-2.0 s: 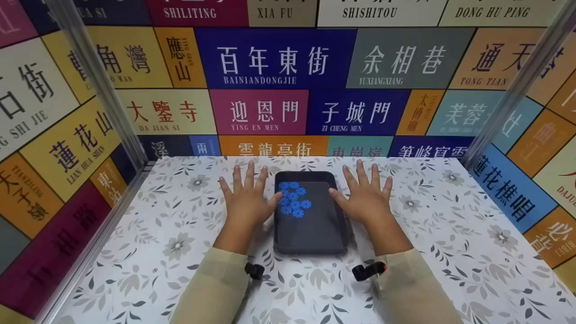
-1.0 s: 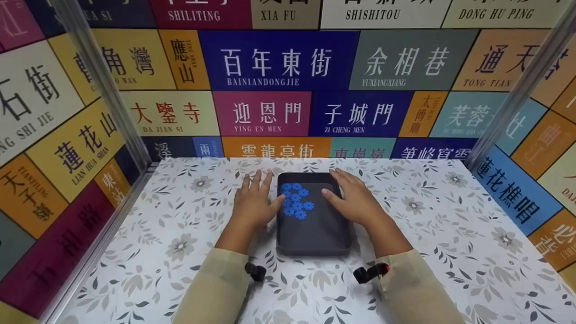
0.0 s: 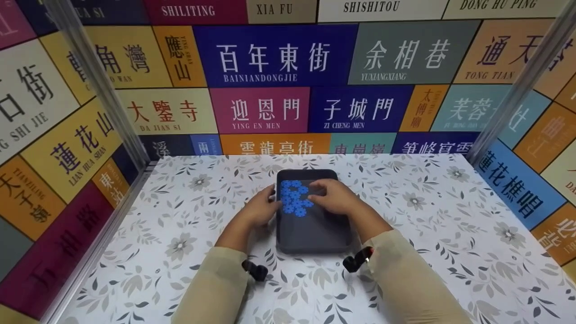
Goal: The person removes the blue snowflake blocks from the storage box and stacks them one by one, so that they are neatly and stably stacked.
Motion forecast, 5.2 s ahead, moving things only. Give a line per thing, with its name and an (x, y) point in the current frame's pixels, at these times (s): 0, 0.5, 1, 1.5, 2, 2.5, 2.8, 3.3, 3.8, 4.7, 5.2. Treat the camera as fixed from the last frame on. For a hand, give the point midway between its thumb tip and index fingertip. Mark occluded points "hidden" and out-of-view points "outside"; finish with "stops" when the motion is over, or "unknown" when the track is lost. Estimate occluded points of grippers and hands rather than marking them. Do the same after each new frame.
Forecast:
blue snowflake block: (308, 203) (308, 203) (308, 203) (308, 203) (306, 202) (306, 199) (304, 197) (314, 186) (340, 185) (358, 196) (357, 196)
right hand: (315, 187) (313, 189) (313, 193) (313, 197) (313, 198) (313, 196) (312, 191) (321, 177) (348, 175) (367, 187) (367, 188)

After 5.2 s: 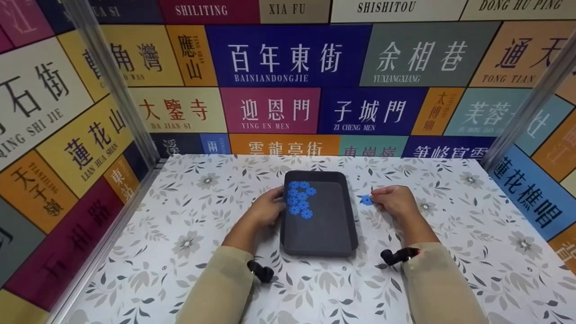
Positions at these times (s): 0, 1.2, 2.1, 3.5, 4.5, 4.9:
blue snowflake block: (311, 191) (311, 191) (311, 191) (310, 190) (312, 177) (314, 171)
right hand: (376, 192) (345, 174) (321, 170) (316, 186) (319, 171) (320, 165)

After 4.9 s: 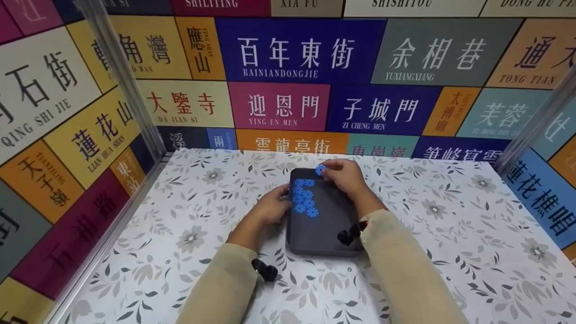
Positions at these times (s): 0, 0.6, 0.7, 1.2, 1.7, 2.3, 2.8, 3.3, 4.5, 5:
blue snowflake block: (321, 169) (345, 166) (350, 168) (372, 182) (375, 196) (375, 200) (374, 200) (374, 200) (372, 200) hidden
right hand: (328, 163) (354, 160) (359, 162) (380, 175) (384, 189) (383, 191) (384, 192) (384, 193) (372, 183) (345, 178)

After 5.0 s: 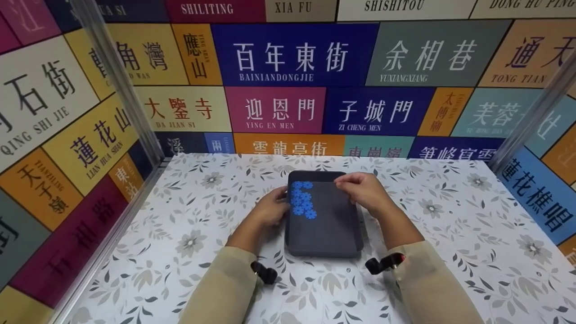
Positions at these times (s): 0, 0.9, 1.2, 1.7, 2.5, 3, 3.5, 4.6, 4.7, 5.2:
blue snowflake block: (311, 214) (311, 214) (311, 214) (311, 214) (311, 214) (314, 213) (313, 212) (339, 182) (346, 181) (367, 192)
right hand: (342, 179) (319, 191) (318, 198) (319, 206) (318, 210) (321, 209) (318, 202) (349, 174) (355, 174) (376, 184)

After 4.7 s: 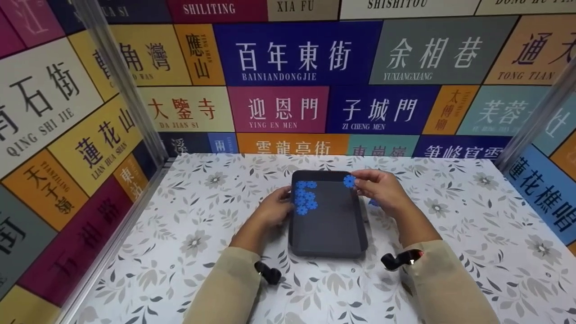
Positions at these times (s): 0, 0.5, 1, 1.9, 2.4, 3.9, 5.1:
blue snowflake block: (349, 181) (371, 192) (376, 197) stops
right hand: (359, 174) (380, 183) (386, 189) (386, 191) (386, 192) (386, 186) (326, 169)

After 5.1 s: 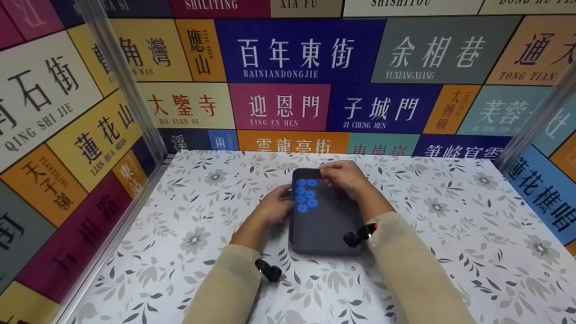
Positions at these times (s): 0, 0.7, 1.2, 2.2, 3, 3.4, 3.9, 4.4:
blue snowflake block: (312, 202) (312, 202) (312, 202) (312, 202) (313, 206) (311, 206) (312, 202) (309, 190)
right hand: (326, 167) (318, 178) (317, 194) (317, 198) (318, 196) (317, 200) (319, 194) (316, 180)

